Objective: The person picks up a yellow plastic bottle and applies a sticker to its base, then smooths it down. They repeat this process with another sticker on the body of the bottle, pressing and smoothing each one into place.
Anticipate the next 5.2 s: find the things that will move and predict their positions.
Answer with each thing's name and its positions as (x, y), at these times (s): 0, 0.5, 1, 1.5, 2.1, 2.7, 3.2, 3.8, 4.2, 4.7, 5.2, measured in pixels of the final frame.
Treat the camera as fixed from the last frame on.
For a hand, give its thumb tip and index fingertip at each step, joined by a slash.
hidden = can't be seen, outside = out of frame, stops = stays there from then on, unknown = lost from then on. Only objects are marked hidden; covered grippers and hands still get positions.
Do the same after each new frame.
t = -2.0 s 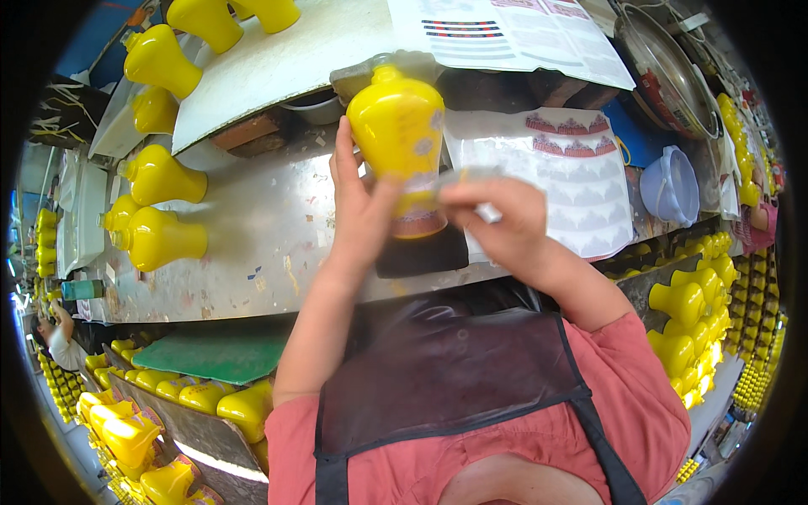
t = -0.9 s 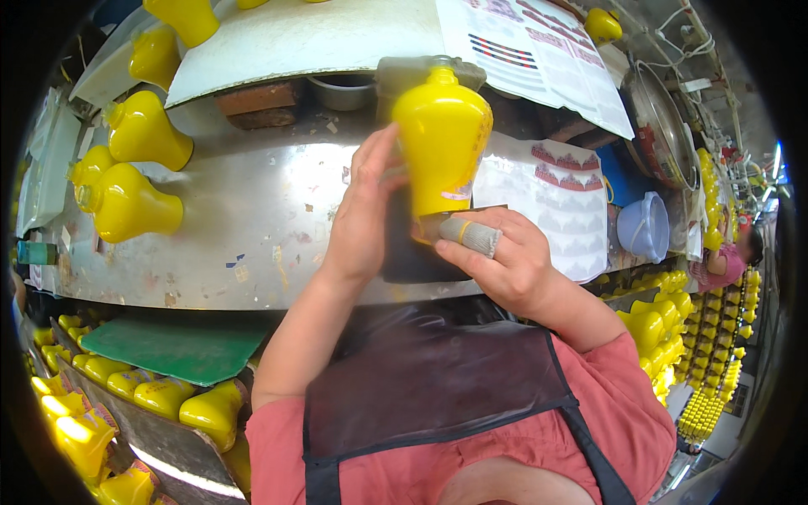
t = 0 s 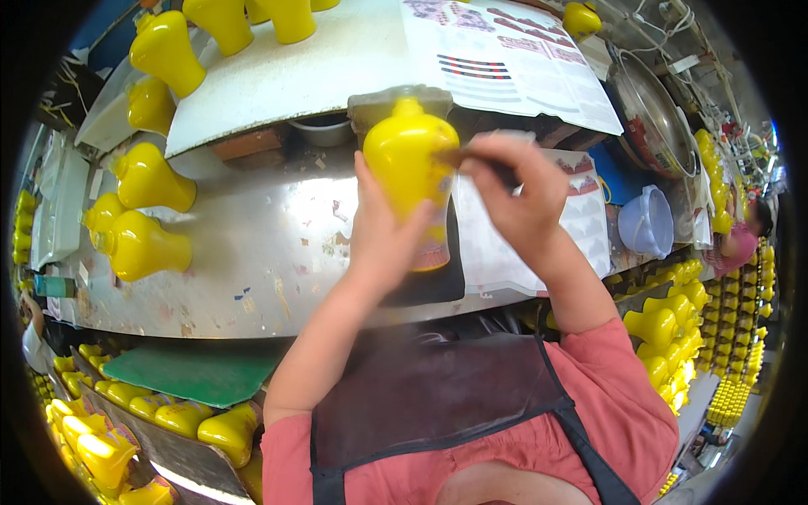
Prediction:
flat brown scraper: (460, 160) (428, 125) (423, 138) (404, 104) (453, 129) (436, 174) (458, 175) (449, 194) (430, 119) (418, 129) (415, 274)
left hand: (426, 204)/(359, 151) (427, 160)/(373, 120) (371, 131)/(381, 121) (403, 126)/(386, 116) (363, 137)/(376, 117) (376, 166)/(352, 127) (362, 161)/(349, 130) (428, 208)/(349, 140) (432, 206)/(361, 134) (425, 200)/(351, 142) (380, 194)/(355, 144)
right hand: (461, 165)/(469, 140) (435, 121)/(433, 98) (432, 121)/(427, 101) (418, 99)/(420, 83) (453, 157)/(450, 139) (445, 178)/(455, 148) (453, 189)/(468, 163) (448, 192)/(465, 164) (438, 122)/(439, 97) (428, 159)/(407, 142) (428, 260)/(411, 253)

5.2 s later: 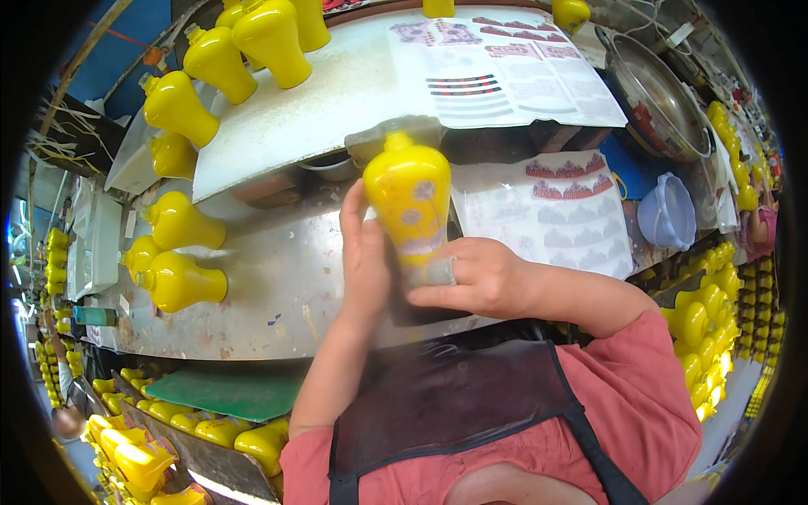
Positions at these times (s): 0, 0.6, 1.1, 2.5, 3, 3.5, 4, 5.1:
flat brown scraper: (419, 295) (399, 153) (459, 170) (434, 262) (533, 210) (506, 154) (495, 143) (477, 187)
thin red and black sticker strip: (465, 93) (465, 93) (465, 93) (465, 93) (465, 93) (465, 93) (449, 95) (402, 137)
left hand: (384, 224)/(358, 179) (428, 231)/(358, 183) (365, 188)/(369, 165) (352, 183)/(388, 170) (378, 198)/(375, 174) (412, 208)/(358, 172) (417, 213)/(361, 175) (381, 133)/(388, 152)
right hand: (432, 282)/(412, 277) (404, 154)/(401, 137) (459, 153)/(461, 134) (455, 272)/(457, 263) (518, 154)/(507, 168) (497, 106)/(493, 97) (474, 102)/(474, 99) (422, 140)/(429, 146)

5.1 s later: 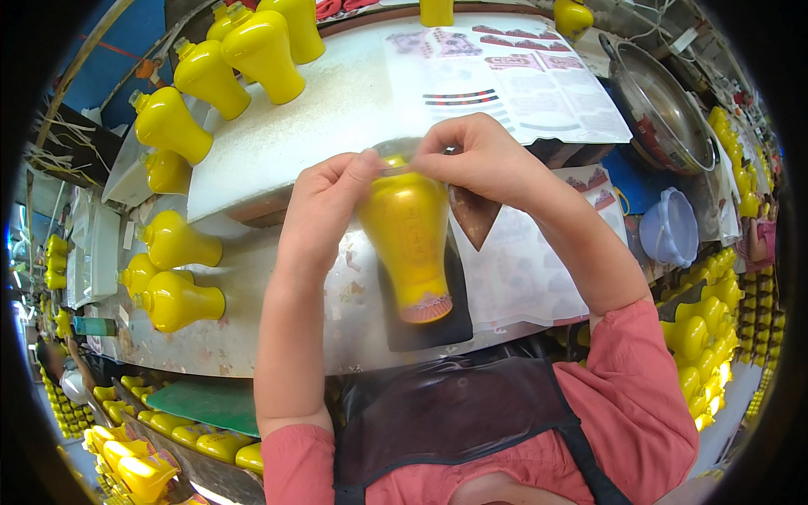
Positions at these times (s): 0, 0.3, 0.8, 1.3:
flat brown scraper: (475, 213) (467, 215) (463, 221) (495, 253)
thin red and black sticker strip: (395, 168) (396, 172) (401, 173) (414, 213)
left hand: (375, 159)/(382, 178) (374, 164)/(376, 180) (385, 166)/(385, 178) (385, 209)/(374, 213)
right hand: (417, 165)/(426, 170) (414, 168)/(427, 172) (410, 172)/(421, 171) (436, 198)/(442, 198)

